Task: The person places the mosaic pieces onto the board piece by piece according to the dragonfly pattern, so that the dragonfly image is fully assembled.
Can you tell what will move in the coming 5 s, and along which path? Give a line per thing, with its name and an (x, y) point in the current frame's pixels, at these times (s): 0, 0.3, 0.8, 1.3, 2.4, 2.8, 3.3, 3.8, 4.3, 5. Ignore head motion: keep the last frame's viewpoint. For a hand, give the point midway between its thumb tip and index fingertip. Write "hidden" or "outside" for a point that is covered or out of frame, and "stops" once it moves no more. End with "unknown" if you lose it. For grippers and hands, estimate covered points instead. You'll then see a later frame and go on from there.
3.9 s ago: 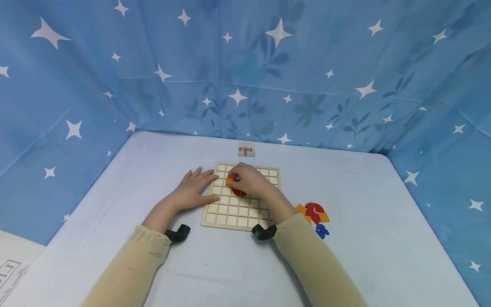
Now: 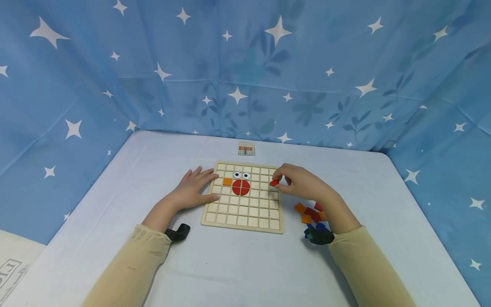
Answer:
red quarter-circle tile: (274, 182) (255, 182) (228, 179) (218, 181) stops
orange square tile: (300, 208) (300, 208) (300, 208) (300, 208) (300, 208) (300, 208) (300, 208) (297, 204) (297, 201) (295, 195)
right hand: (279, 186) (259, 184) (232, 180) (220, 181) (262, 177) (296, 184) (303, 203) (301, 205) (301, 203) (301, 197)

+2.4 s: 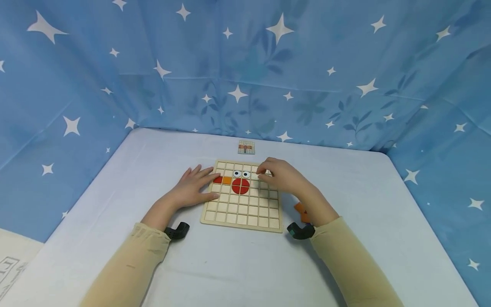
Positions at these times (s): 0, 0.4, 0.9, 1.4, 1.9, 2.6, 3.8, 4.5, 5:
orange square tile: (299, 208) (299, 208) (300, 208) (297, 203) (297, 200) (294, 194) (246, 183) (226, 187) (225, 188)
right hand: (262, 176) (296, 183) (303, 203) (301, 204) (301, 203) (301, 197) (252, 185) (230, 188) (229, 189)

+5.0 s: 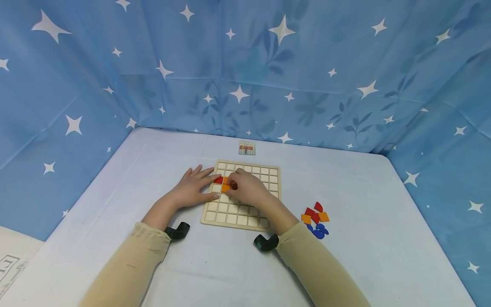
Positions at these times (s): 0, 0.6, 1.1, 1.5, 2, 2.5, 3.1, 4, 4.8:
red quarter-circle tile: (318, 207) (318, 207) (318, 207) (318, 207) (319, 205) (315, 195) (310, 196) (284, 185) (229, 181)
right hand: (230, 190) (244, 184) (294, 187) (318, 198) (320, 207) (317, 199) (316, 198) (291, 188) (235, 183)

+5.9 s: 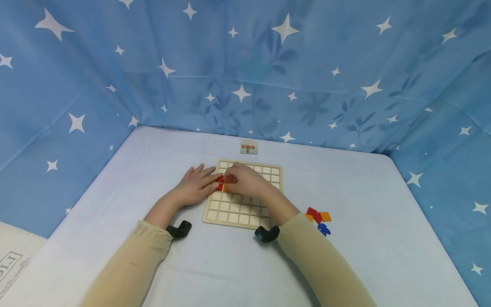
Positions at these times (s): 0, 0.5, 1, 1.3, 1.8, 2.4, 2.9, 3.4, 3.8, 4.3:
orange square tile: (325, 217) (325, 217) (325, 217) (325, 217) (325, 216) (324, 211) (314, 191) (288, 181) (267, 180) (257, 183)
right hand: (228, 184) (267, 178) (309, 191) (317, 202) (329, 216) (329, 213) (320, 195) (293, 184) (271, 182) (261, 185)

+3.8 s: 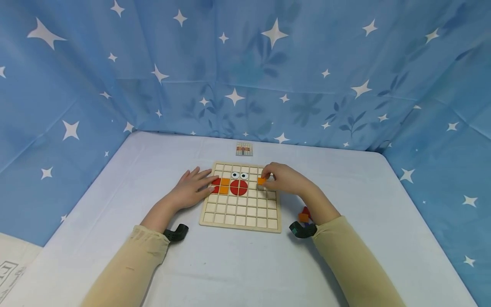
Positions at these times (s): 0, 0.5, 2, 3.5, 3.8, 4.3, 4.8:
orange square tile: (262, 181) (252, 184) stops
red quarter-circle tile: (305, 211) (305, 211) (305, 211) (307, 205) (307, 203) (309, 196) (307, 195)
right hand: (266, 182) (256, 185) (313, 210) (309, 207) (309, 207) (311, 198) (311, 198)

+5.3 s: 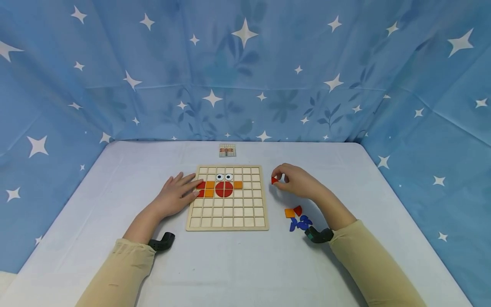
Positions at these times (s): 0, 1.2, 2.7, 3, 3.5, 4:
red quarter-circle tile: (274, 180) (246, 184) stops
orange square tile: (290, 213) (290, 213) (290, 214) (288, 212) (287, 205) (287, 203)
right hand: (278, 183) (248, 186) (292, 215) (291, 211) (291, 208) (290, 206)

